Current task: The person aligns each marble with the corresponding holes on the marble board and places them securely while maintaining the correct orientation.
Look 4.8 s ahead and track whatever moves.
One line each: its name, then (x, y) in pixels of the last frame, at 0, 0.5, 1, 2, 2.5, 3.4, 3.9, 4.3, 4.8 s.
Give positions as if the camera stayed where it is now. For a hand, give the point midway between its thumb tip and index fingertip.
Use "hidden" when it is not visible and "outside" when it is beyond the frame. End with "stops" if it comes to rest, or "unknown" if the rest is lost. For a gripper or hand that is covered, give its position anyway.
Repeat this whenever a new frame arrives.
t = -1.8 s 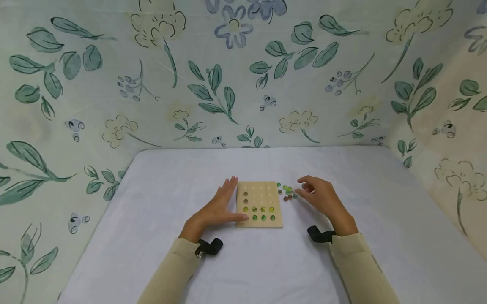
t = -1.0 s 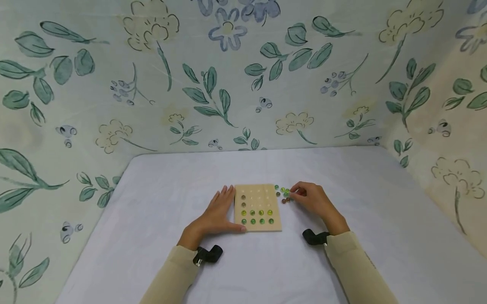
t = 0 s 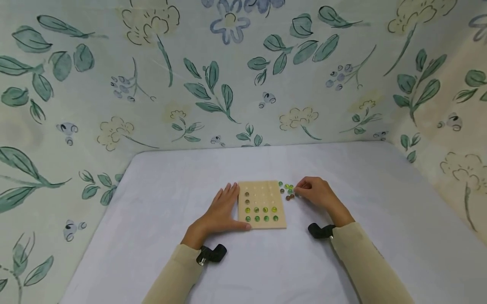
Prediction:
dark brown marble: (294, 189) (295, 188) (295, 186) (263, 182) (249, 183) (245, 186) stops
right hand: (300, 190) (301, 190) (301, 187) (268, 182) (253, 184) (250, 186) (250, 186) (258, 181) (274, 185)

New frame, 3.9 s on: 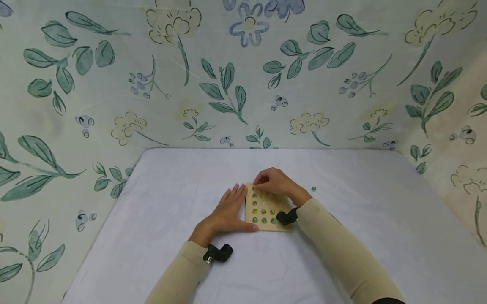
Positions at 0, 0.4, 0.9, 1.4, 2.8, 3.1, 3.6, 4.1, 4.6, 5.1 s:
dark green marble: hidden hidden hidden hidden (305, 197) (305, 197) (305, 196) (306, 194) (298, 191) (280, 192)
right hand: (259, 187) (267, 183) (283, 187) (301, 193) (310, 200) (310, 200) (310, 199) (311, 197) (300, 192) (283, 194)

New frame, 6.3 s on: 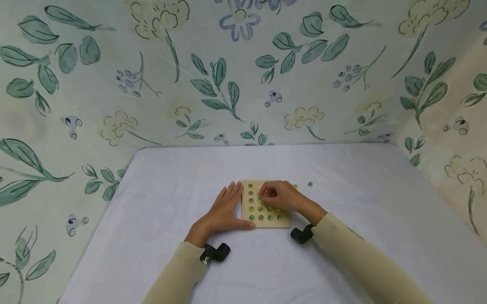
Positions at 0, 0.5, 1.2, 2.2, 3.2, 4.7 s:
right hand: (264, 200) (264, 201) (264, 201) (273, 191) (294, 186) (298, 193)

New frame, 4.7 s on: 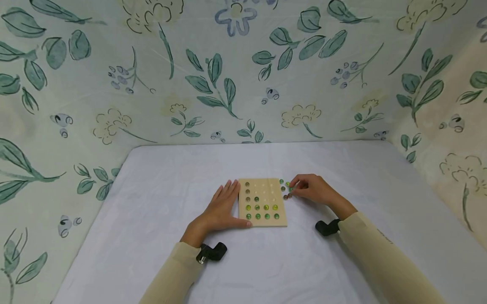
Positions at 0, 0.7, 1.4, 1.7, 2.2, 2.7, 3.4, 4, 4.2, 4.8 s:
green marble: (291, 189) (290, 189) (284, 188) (277, 189) (270, 195) (266, 197) stops
right hand: (295, 191) (296, 190) (287, 190) (281, 192) (274, 196) (271, 199) (270, 200) (269, 200) (270, 200) (275, 193)

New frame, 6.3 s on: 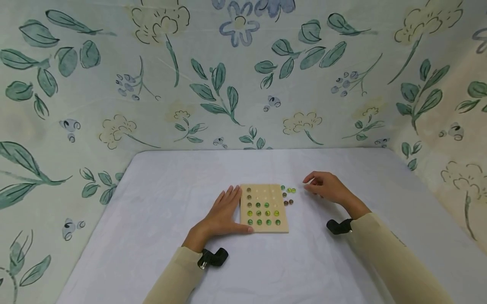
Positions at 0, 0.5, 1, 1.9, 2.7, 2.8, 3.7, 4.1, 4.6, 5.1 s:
green marble: hidden (308, 187) (309, 187) (309, 187) (305, 188) (302, 188) (285, 198) (279, 200) (276, 203) (275, 203)
right hand: (309, 186) (314, 187) (314, 189) (313, 189) (308, 188) (306, 189) (289, 200) (283, 202) (280, 205) (280, 206)

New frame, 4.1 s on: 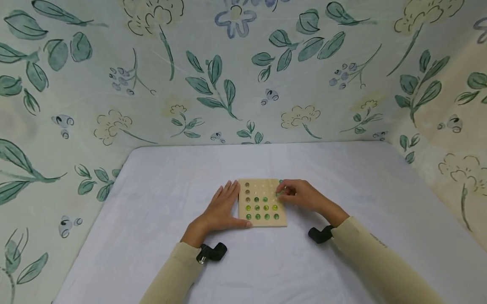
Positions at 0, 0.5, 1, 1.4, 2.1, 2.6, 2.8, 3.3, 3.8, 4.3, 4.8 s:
right hand: (282, 197) (279, 200) (278, 201) (278, 200) (285, 196) (288, 195) (290, 195) stops

